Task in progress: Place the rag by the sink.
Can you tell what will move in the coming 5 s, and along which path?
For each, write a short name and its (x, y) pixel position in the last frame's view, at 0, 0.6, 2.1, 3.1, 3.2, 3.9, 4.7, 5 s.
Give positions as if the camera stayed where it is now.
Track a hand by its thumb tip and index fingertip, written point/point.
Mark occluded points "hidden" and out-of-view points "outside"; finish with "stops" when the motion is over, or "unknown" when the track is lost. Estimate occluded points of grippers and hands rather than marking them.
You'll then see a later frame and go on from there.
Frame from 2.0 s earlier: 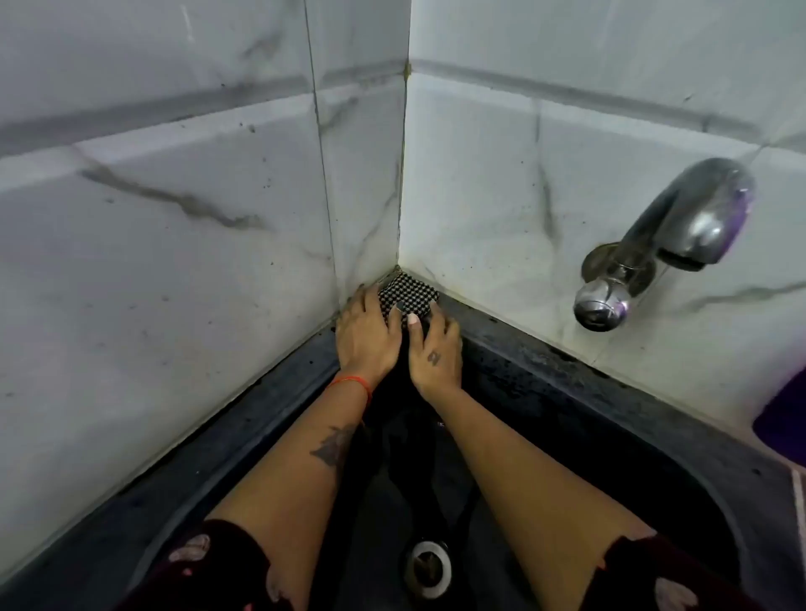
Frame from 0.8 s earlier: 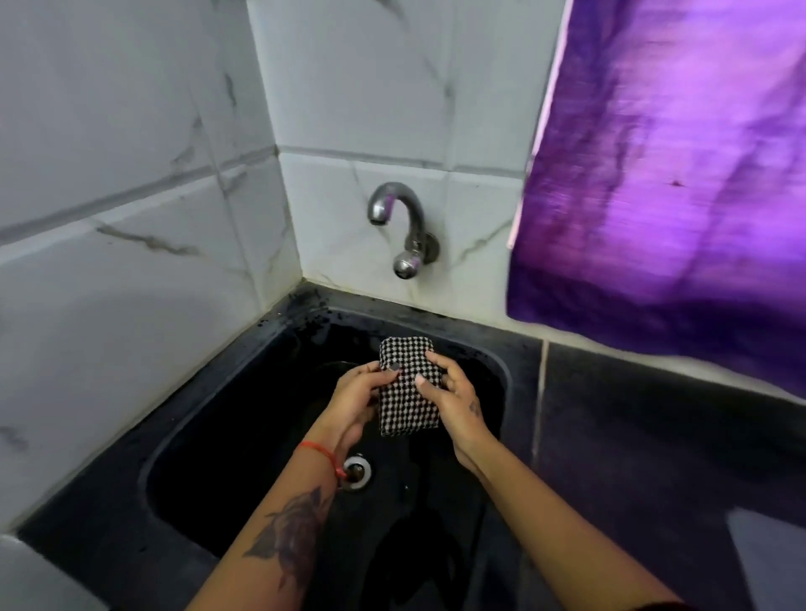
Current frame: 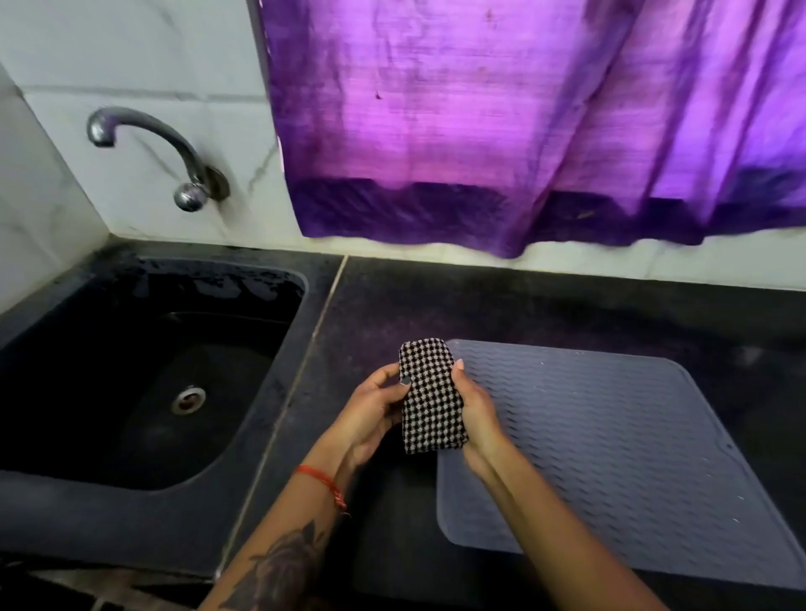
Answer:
black and white checkered rag: (431, 394) (574, 440) (705, 388) (724, 369) (735, 374) (674, 381) (671, 381) (684, 369)
left hand: (409, 389)/(418, 367) (444, 392)/(446, 374) (442, 399)/(425, 374) stops
right hand: (451, 364)/(427, 374) (586, 415)/(572, 407) (712, 407)/(698, 379) (738, 384)/(744, 349) (752, 387)/(759, 358) (685, 404)/(682, 375) (673, 394)/(689, 384) (687, 385)/(706, 374)

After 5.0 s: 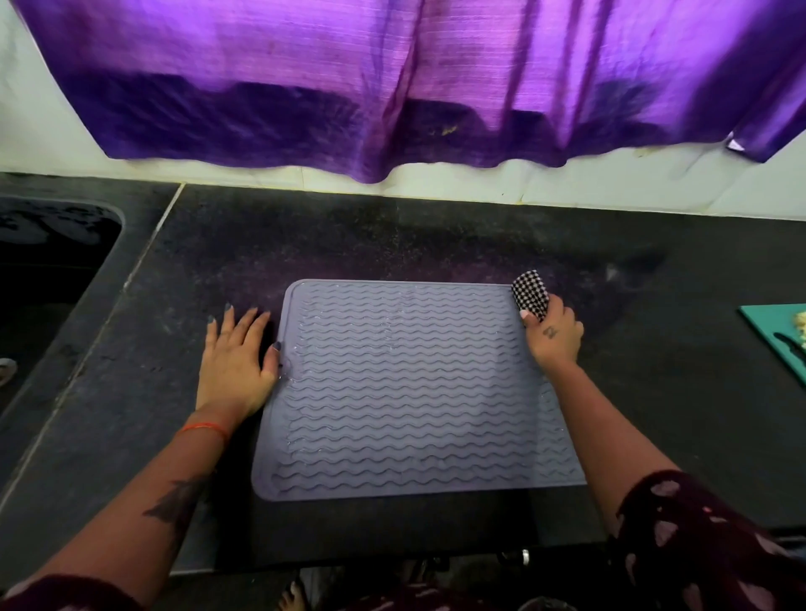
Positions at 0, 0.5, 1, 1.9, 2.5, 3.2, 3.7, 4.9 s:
black and white checkered rag: (530, 295) (511, 286) (451, 314) (519, 304) (452, 300) (372, 320) (348, 317) (363, 316)
right hand: (530, 310)/(549, 298) (517, 300)/(522, 282) (438, 313)/(450, 308) (521, 322)/(545, 300) (434, 321)/(458, 289) (358, 311)/(371, 293) (342, 317)/(351, 300) (352, 319)/(359, 296)

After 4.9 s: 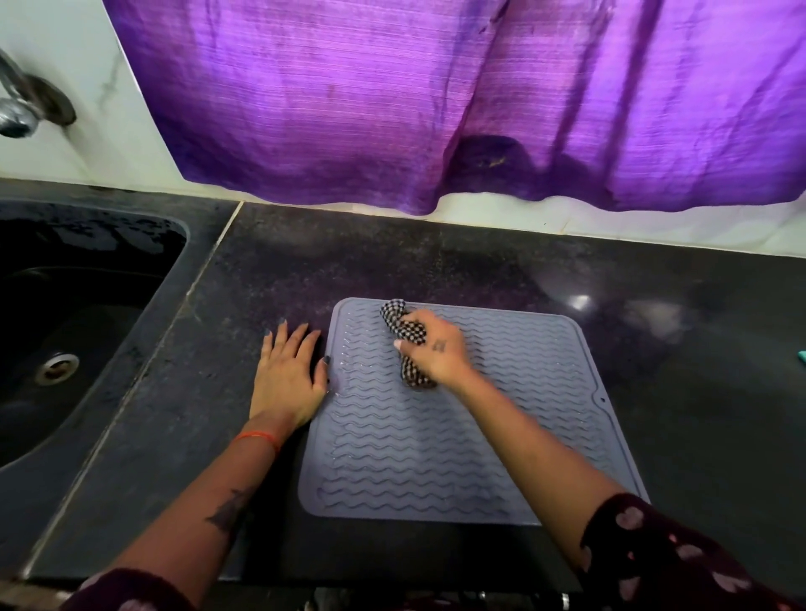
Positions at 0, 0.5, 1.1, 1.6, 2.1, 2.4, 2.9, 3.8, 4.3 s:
black and white checkered rag: (408, 338) (431, 314) (385, 300) (347, 303) (341, 321) (341, 323) (340, 340) (385, 347) (364, 297)
right hand: (398, 339)/(405, 318) (429, 318)/(431, 300) (399, 323)/(389, 299) (377, 322)/(342, 296) (377, 333)/(336, 318) (374, 339)/(334, 323) (377, 360)/(332, 343) (391, 335)/(407, 302) (376, 304)/(362, 281)

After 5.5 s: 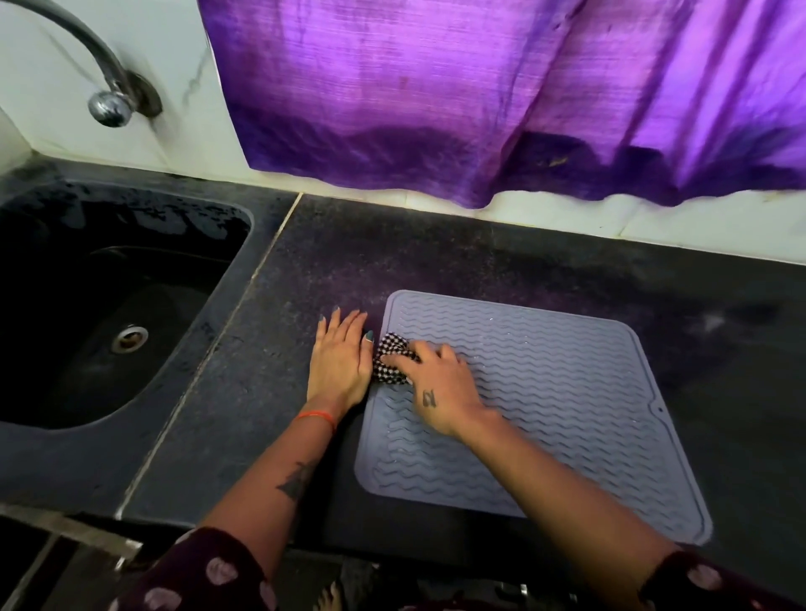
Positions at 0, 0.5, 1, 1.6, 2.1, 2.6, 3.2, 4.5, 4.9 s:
black and white checkered rag: (394, 359) (396, 374) (385, 401) (383, 424) (386, 443) (402, 420) (384, 454) (389, 389) (383, 408)
left hand: (368, 333)/(361, 312) (369, 336)/(363, 314) (371, 343)/(363, 318) (373, 345)/(364, 323) (373, 347)/(364, 324) (381, 349)/(365, 324) stops
right hand: (425, 380)/(385, 342) (427, 400)/(384, 363) (414, 413)/(374, 386) (411, 432)/(372, 417) (413, 453)/(374, 442) (400, 431)/(388, 403) (404, 456)/(370, 442) (393, 405)/(398, 362) (393, 417)/(385, 378)

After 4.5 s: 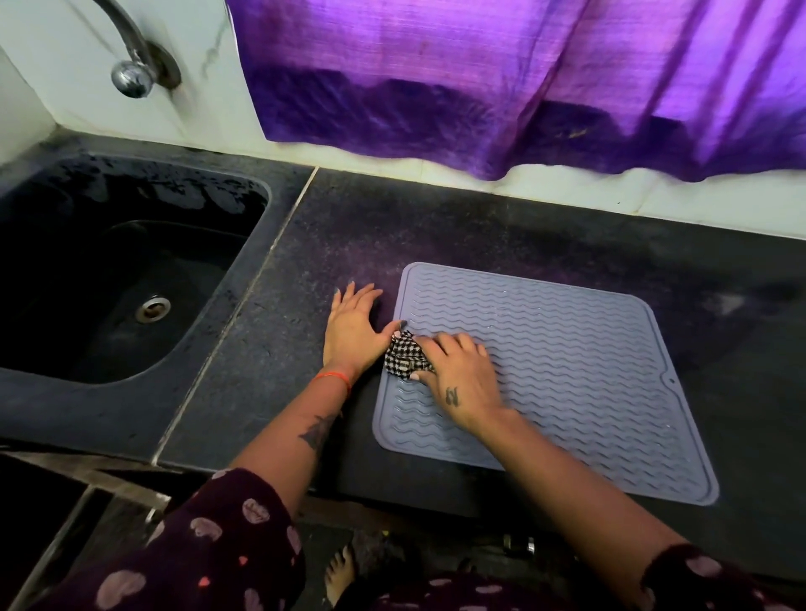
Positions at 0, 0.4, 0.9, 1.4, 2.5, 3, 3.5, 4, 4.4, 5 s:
black and white checkered rag: (405, 354) (399, 372) (394, 409) (406, 431) (394, 436) (437, 449) (411, 386) (437, 395) (490, 386) (511, 390)
left hand: (400, 316)/(378, 287) (401, 318)/(379, 289) (401, 317)/(379, 289) (401, 317)/(378, 292) (401, 317)/(379, 291) (402, 316)/(378, 290) (400, 317)/(378, 291) (399, 318)/(381, 293) (413, 314)/(414, 281) (474, 328)/(464, 296)
right hand: (409, 369)/(414, 329) (409, 379)/(401, 344) (411, 429)/(395, 394) (422, 424)/(403, 399) (410, 436)/(390, 402) (468, 433)/(421, 417) (420, 401)/(420, 369) (447, 409)/(453, 379) (500, 416)/(507, 386) (512, 401)/(529, 386)

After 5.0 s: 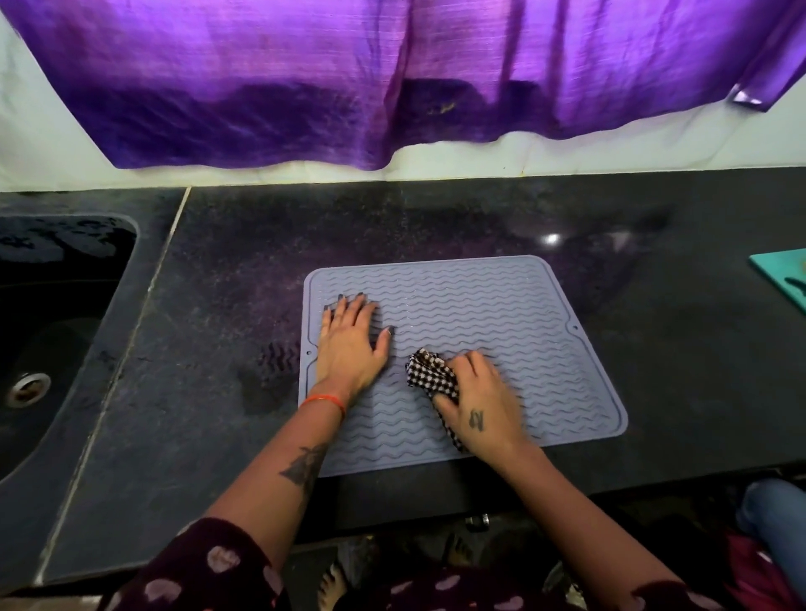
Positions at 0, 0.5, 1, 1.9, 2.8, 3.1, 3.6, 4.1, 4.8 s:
black and white checkered rag: (432, 379) (469, 378) (496, 380) (550, 356) (622, 345) (573, 347) (563, 348) (579, 354) (602, 342)
left hand: (387, 324)/(371, 294) (388, 325)/(372, 300) (386, 329)/(372, 302) (387, 329)/(370, 302) (403, 321)/(378, 296) stops
right hand: (434, 390)/(448, 370) (471, 409)/(481, 369) (498, 385)/(498, 351) (558, 376)/(559, 358) (625, 334)/(628, 316) (574, 382)/(586, 356) (572, 358)/(562, 332) (598, 348)/(607, 350) (599, 333)/(614, 319)

